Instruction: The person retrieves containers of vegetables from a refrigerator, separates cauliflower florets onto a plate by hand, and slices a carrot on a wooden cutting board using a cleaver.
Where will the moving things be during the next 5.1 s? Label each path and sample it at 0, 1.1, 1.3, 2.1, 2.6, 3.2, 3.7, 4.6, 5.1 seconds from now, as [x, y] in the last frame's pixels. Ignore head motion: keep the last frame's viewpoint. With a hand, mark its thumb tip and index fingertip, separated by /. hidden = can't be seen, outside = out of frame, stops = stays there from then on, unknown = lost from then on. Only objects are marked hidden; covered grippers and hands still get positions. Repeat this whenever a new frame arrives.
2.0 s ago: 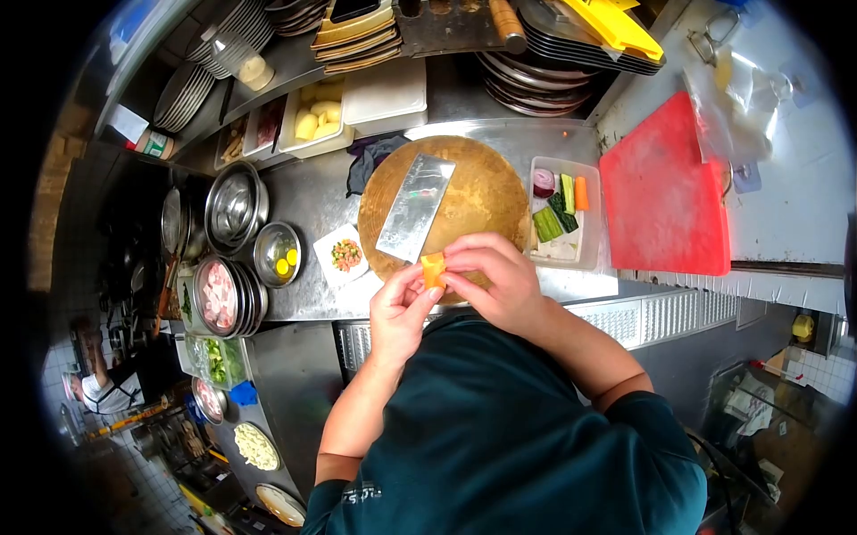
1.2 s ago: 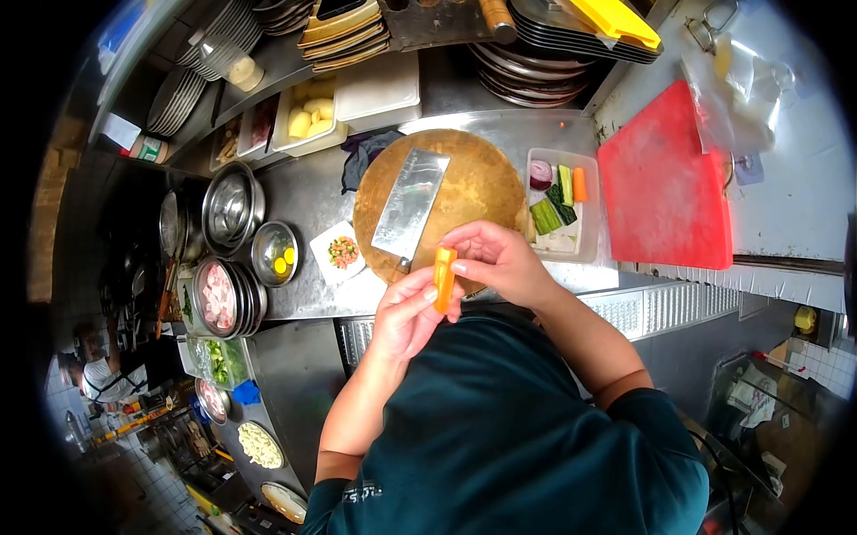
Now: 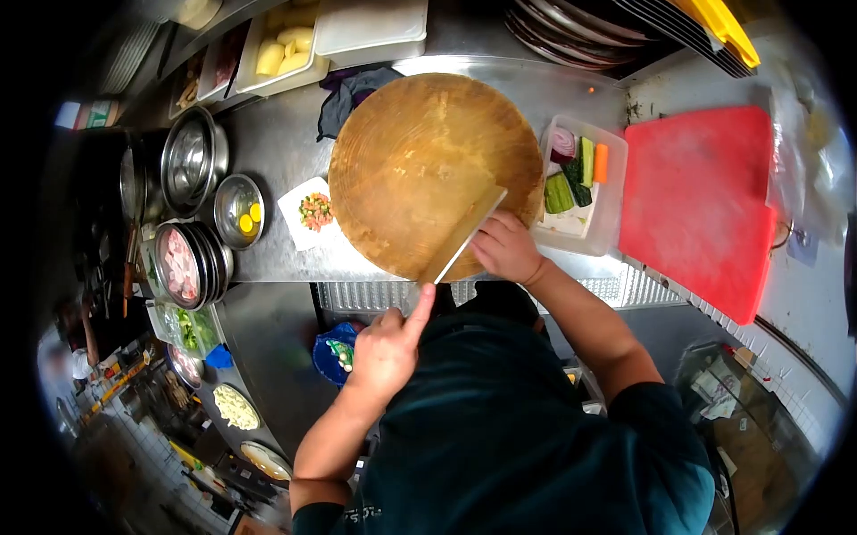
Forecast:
steel cleaver with wooden handle: [461, 238] [440, 218] [457, 231] [445, 211] [437, 228] [409, 239] [378, 241] [384, 261] [386, 263]
wedge-shaped carrot scrap: hidden [414, 206] [414, 206] [414, 206] [414, 206] [414, 206] [414, 206] [334, 235] [224, 477]
left hand: [403, 334]/[429, 287] [401, 311]/[411, 261] [405, 323]/[427, 274] [415, 297]/[415, 249] [403, 315]/[412, 269] [379, 318]/[388, 277] [365, 314]/[366, 280] [378, 322]/[382, 295] [385, 316]/[380, 292]
right hand: [475, 245]/[469, 235] [477, 244]/[472, 235] [478, 243]/[472, 234] [481, 243]/[476, 234] [483, 249]/[476, 238] [489, 183]/[485, 171] [462, 203]/[455, 193] [395, 199]/[392, 191] [299, 397]/[256, 384]

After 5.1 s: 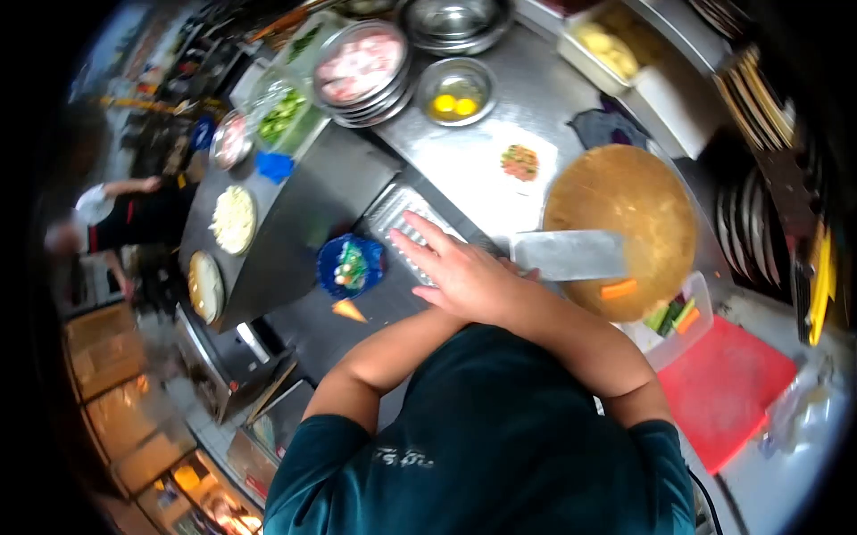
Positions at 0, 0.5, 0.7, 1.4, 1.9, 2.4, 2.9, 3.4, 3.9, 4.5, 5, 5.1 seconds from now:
steel cleaver with wooden handle: [565, 255] [587, 239] [588, 238] [618, 268] [613, 258] [616, 258] [619, 262] [619, 281] [618, 277] [620, 274] [626, 268] [629, 265]
long carrot block: [619, 289] [614, 292] [613, 284] [615, 292] [613, 297] [619, 280] [613, 273] [608, 268] stops
left hand: [513, 286]/[524, 266] [531, 278]/[546, 258] [532, 279]/[544, 258] [543, 300]/[586, 280] [542, 293]/[583, 267] [546, 294]/[586, 267] [549, 303]/[592, 277] [543, 328]/[592, 301] [546, 329]/[593, 302] [552, 320]/[595, 294] [560, 307]/[603, 281] [561, 303]/[605, 277]
right hand: [430, 286]/[409, 236] [637, 300]/[634, 283] [627, 299]/[630, 286] [621, 308]/[628, 301] [630, 307]/[636, 291] [612, 300]/[627, 288] [617, 292]/[623, 281] [615, 288]/[617, 274] stops

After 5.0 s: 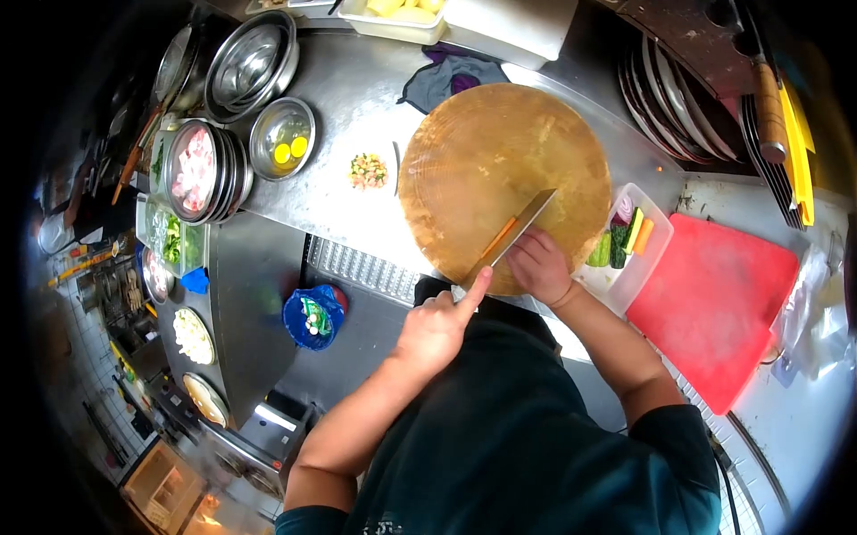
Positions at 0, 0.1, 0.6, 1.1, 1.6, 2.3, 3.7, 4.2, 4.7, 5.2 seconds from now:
steel cleaver with wooden handle: [510, 238] [512, 234] [489, 210] [502, 230] [510, 257] [519, 231] [478, 223] [484, 220] stops
long carrot block: [499, 237] [500, 235] [505, 243] [500, 241] [502, 239] [501, 237] [556, 213] stops
left hand: [450, 316]/[484, 269] [450, 311]/[484, 264] [438, 302]/[451, 256] [438, 318]/[466, 274] [438, 347]/[479, 299] [458, 307]/[494, 258] [428, 313]/[447, 269] [430, 315]/[456, 265] stops
right hand: [514, 257]/[508, 246] [514, 258]/[508, 247] [519, 261]/[512, 251] [517, 264]/[508, 247] [518, 263]/[509, 250] [516, 261]/[510, 248] [500, 254]/[490, 238] [488, 245]/[483, 236] stops

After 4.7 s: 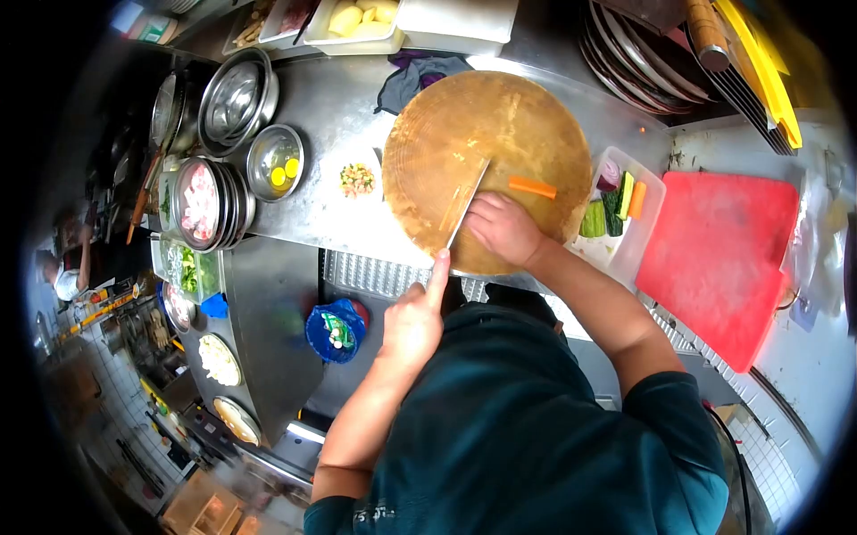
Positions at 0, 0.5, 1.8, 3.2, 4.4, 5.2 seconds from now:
flat carrot slice: [464, 211] [464, 209] [488, 224] [518, 127] stops
left hand: [425, 306]/[439, 253] [425, 300]/[438, 250] [428, 286]/[423, 239] [417, 308]/[440, 262] [433, 305]/[438, 253] [430, 295]/[426, 245]
right hand: [471, 228]/[466, 220] [474, 229]/[468, 221] [516, 229]/[506, 218] [482, 232]/[477, 224] [478, 229]/[469, 220] [479, 229]/[471, 221]

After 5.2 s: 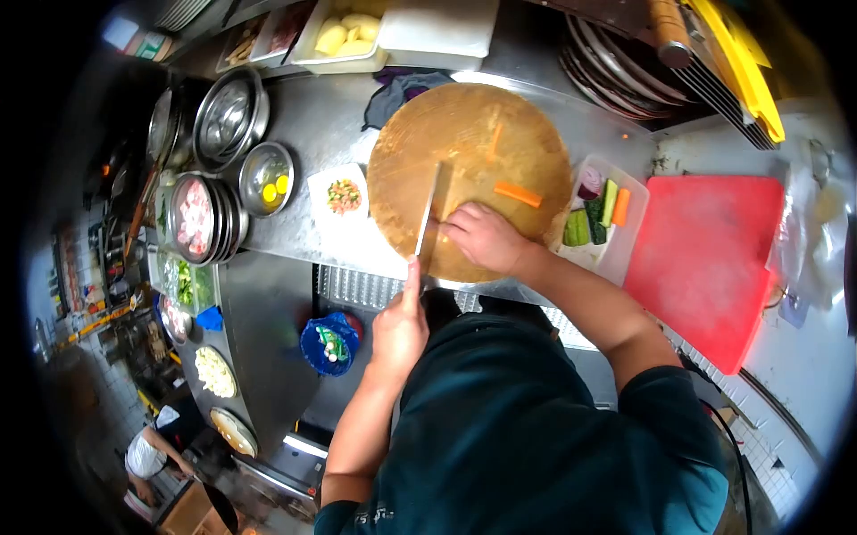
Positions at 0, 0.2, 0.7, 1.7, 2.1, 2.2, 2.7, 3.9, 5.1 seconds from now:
steel cleaver with wooden handle: [431, 211] [433, 216] [432, 218] [430, 217] [430, 216] [430, 216] [447, 225] [437, 220] [445, 208]
long carrot block: [517, 194] [517, 194] [512, 192] [499, 200] [482, 215] [471, 217] [460, 231] [446, 228] [446, 228]
thin carrot strips: [443, 230] [471, 208] [545, 155] stops
left hand: [413, 305]/[407, 257] [416, 306]/[408, 259] [416, 306]/[408, 258] [413, 302]/[403, 255] [414, 303]/[404, 255] [414, 303]/[404, 256] [409, 315]/[422, 268] [401, 314]/[410, 265] [411, 302]/[416, 251]
right hand: [459, 241]/[451, 234] [468, 243]/[464, 235] [522, 203]/[518, 189] [510, 211]/[506, 201] [490, 221]/[487, 212] [482, 225]/[478, 216] [483, 240]/[469, 228] [463, 239]/[455, 230] [462, 237]/[453, 228]

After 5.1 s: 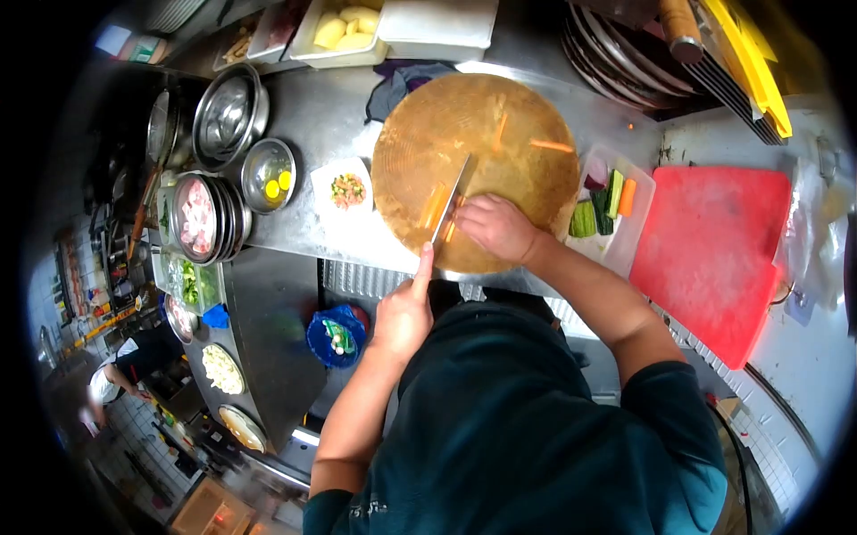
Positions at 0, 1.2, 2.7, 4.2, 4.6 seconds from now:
steel cleaver with wooden handle: [451, 202] [420, 198] [412, 181] stops
flat carrot slice: [499, 130] [519, 125] [473, 195] [454, 242] hidden
thin carrot strips: [549, 144] [522, 126] [491, 201] [463, 233] hidden
left hand: [419, 297]/[423, 245] [405, 287]/[397, 254] [458, 224]/[448, 196] [464, 238]/[475, 238] [464, 255]/[474, 266]
right hand: [469, 231]/[459, 222] [519, 141]/[528, 125] [476, 194]/[474, 182] [460, 227]/[459, 221] [459, 235]/[449, 208]

